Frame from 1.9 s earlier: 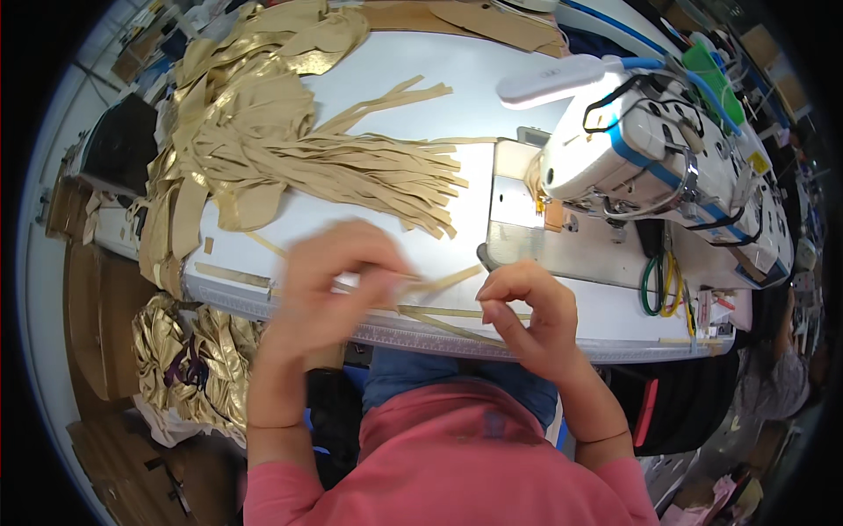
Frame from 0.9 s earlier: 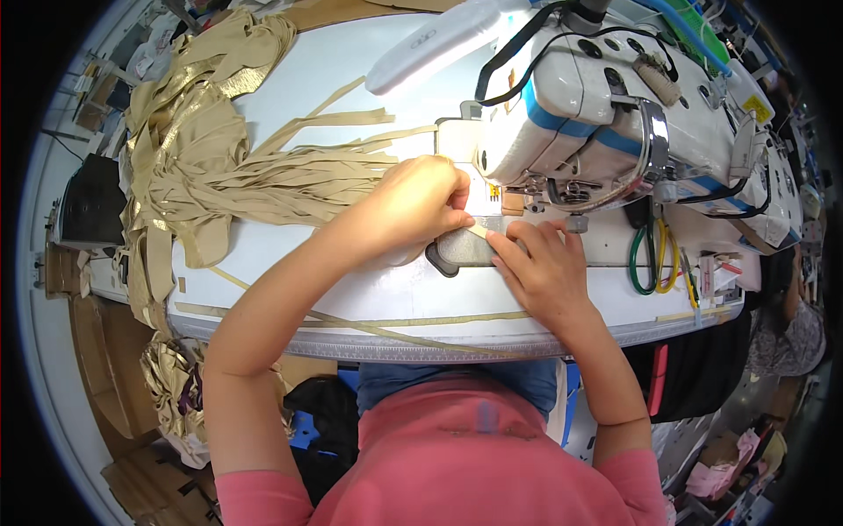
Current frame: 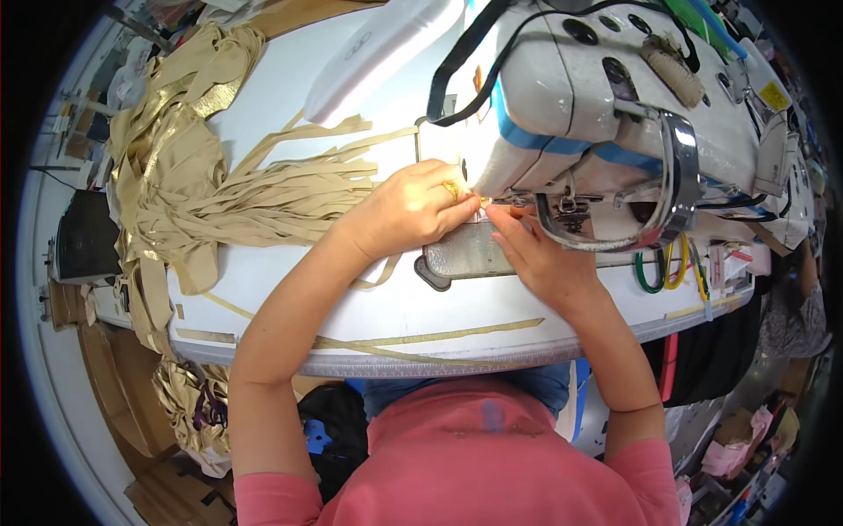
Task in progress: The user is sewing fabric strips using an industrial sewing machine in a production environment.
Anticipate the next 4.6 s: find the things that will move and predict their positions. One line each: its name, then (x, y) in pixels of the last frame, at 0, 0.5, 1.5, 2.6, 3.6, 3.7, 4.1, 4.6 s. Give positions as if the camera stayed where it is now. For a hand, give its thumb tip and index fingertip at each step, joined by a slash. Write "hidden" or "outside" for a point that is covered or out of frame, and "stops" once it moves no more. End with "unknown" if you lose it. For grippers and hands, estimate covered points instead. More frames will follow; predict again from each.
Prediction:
beige fabric strip: (391, 266) (393, 263) hidden (393, 260) (391, 258) (387, 259) (447, 144) (417, 141)
right hand: (503, 236)/(495, 211) (506, 232)/(493, 210) (557, 212)/(561, 216) (555, 213)/(559, 210) (553, 209)/(555, 210) (549, 205)/(552, 206) (564, 194)/(567, 184) (557, 190)/(557, 186)

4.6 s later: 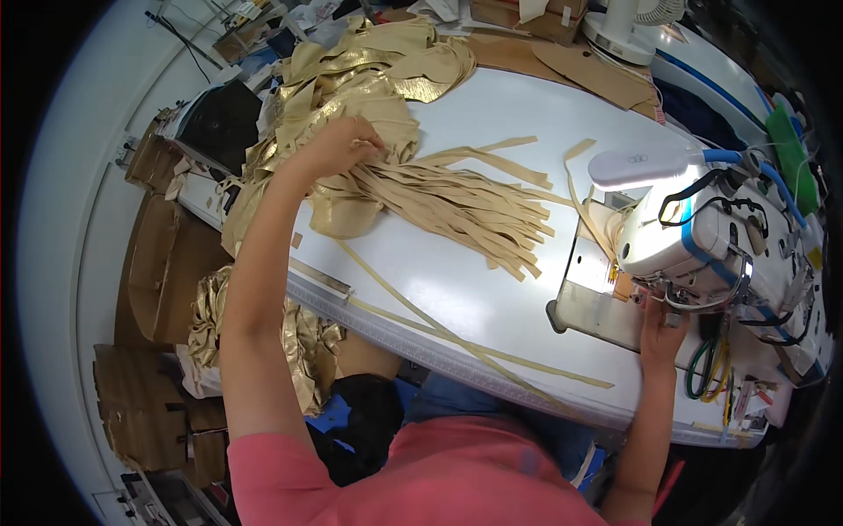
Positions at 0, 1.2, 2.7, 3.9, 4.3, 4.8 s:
beige fabric strip: hidden (526, 318) (535, 327) (587, 303) (583, 304) (581, 306)
left hand: (377, 151)/(379, 143) (506, 328)/(502, 322) (525, 343)/(532, 329) (593, 303)/(582, 298) (580, 302)/(569, 295) (571, 315)/(589, 307)
right hand: (654, 293)/(654, 291) (542, 332)/(540, 329) (541, 344)/(544, 340) (607, 344)/(611, 331) (599, 334)/(600, 316) (594, 334)/(599, 316)

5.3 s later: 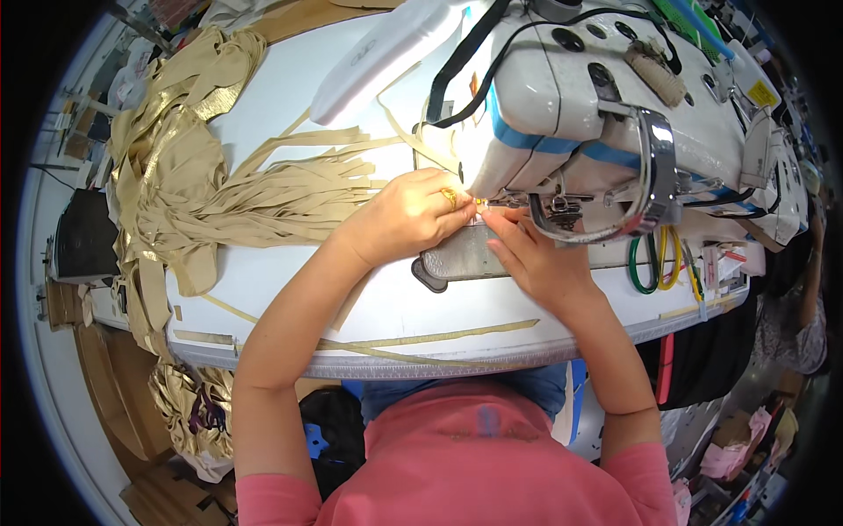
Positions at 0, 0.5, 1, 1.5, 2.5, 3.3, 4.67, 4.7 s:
beige fabric strip: (350, 300) (348, 297) (349, 295) (351, 294) (347, 270) (471, 140) hidden hidden
left hand: (463, 219)/(466, 210) (460, 214)/(463, 210) (454, 214)/(462, 202) (450, 214)/(456, 204) (453, 201)/(461, 194) (321, 80)/(326, 65) (389, 270)/(396, 275) (385, 267)/(395, 277)
right hand: (497, 244)/(491, 217) (495, 242)/(487, 214) (493, 242)/(486, 213) (544, 207)/(544, 198) (546, 214)/(552, 216) (558, 194)/(569, 180) (454, 278)/(449, 273) (457, 276)/(453, 275)

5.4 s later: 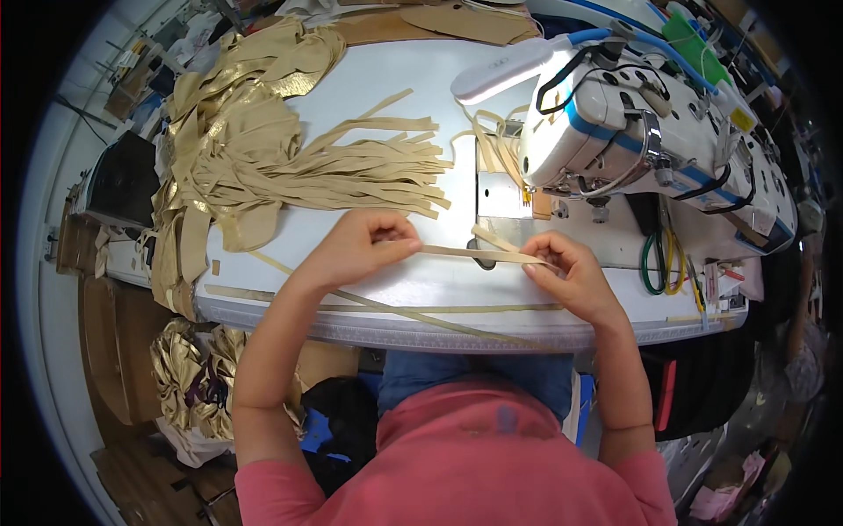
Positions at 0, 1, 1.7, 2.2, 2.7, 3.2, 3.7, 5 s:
beige fabric strip: (474, 254) (494, 272) (501, 268) (505, 298) (514, 298) (521, 277) (465, 285) (438, 273)
left hand: (417, 248)/(413, 249) (461, 239)/(476, 276) (452, 274)/(450, 274) (489, 289)/(489, 285) (509, 296)/(506, 287) (515, 290)/(515, 275) (511, 243)/(502, 247) (504, 227)/(512, 219)
right hand: (528, 266)/(524, 259) (546, 262)/(544, 260) (556, 258)/(554, 260) (525, 295)/(522, 280) (515, 302)/(523, 286) (523, 278)/(528, 272) (537, 265)/(539, 255) (533, 242)/(528, 225)

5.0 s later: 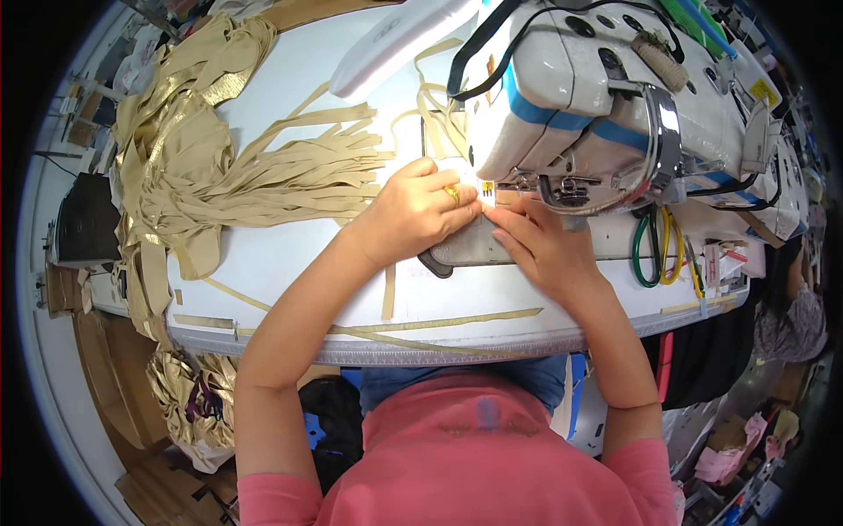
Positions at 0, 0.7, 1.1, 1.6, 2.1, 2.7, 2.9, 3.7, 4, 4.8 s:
beige fabric strip: (390, 283) (389, 265) (390, 264) (391, 263) (392, 263) (386, 259) (386, 258) (389, 257) (453, 127) hidden
left hand: (463, 221)/(471, 211) (458, 202)/(472, 191) (456, 202)/(470, 188) (456, 196)/(466, 186) (463, 194)/(470, 184) (466, 189)/(471, 183) (466, 189)/(471, 181) (464, 180)/(470, 172) (386, 86)/(403, 55) (260, 137)/(259, 139)
right hand: (500, 235)/(492, 216) (505, 222)/(496, 200) (504, 223)/(494, 201) (526, 213)/(524, 203) (556, 202)/(552, 205) (548, 207)/(555, 203) (545, 203)/(553, 200) (551, 193)/(555, 195) (563, 186)/(561, 194) (540, 204)/(530, 202)

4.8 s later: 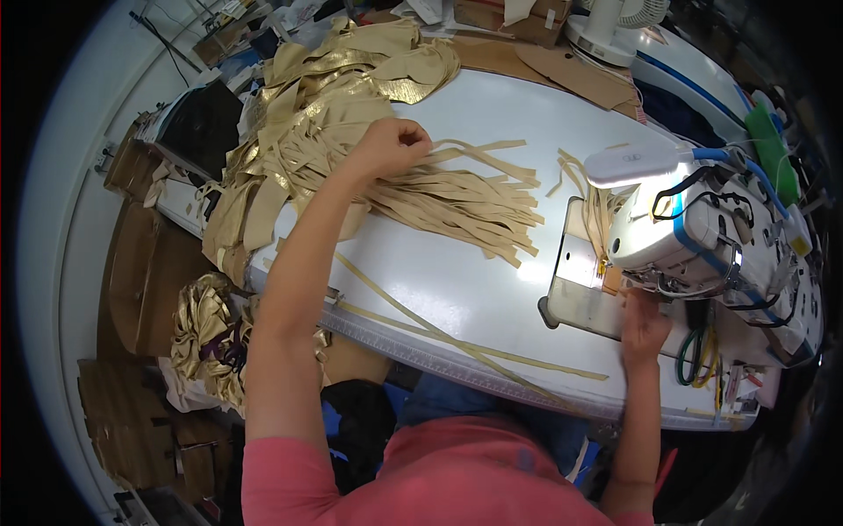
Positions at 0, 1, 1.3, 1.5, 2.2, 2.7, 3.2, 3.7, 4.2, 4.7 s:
beige fabric strip: (445, 143) (543, 309) (544, 312) (545, 320) (570, 327) (573, 325) (575, 324) (576, 327) (575, 318) (547, 316)
left hand: (432, 151)/(427, 152) (511, 296)/(508, 294) (513, 294)/(511, 288) (525, 306)/(528, 300) (562, 329)/(562, 319) (561, 328)/(565, 321) (563, 328)/(568, 318) (562, 335)/(567, 325) (570, 315)/(566, 310) (578, 298)/(568, 299)
right hand: (630, 294)/(622, 291) (577, 320)/(576, 320) (572, 338)/(569, 334) (582, 356)/(579, 348) (570, 336)/(577, 322) (577, 327)/(581, 321) (584, 326)/(590, 322) (583, 329)/(590, 325) (588, 316)/(600, 314) (594, 320)/(593, 307)

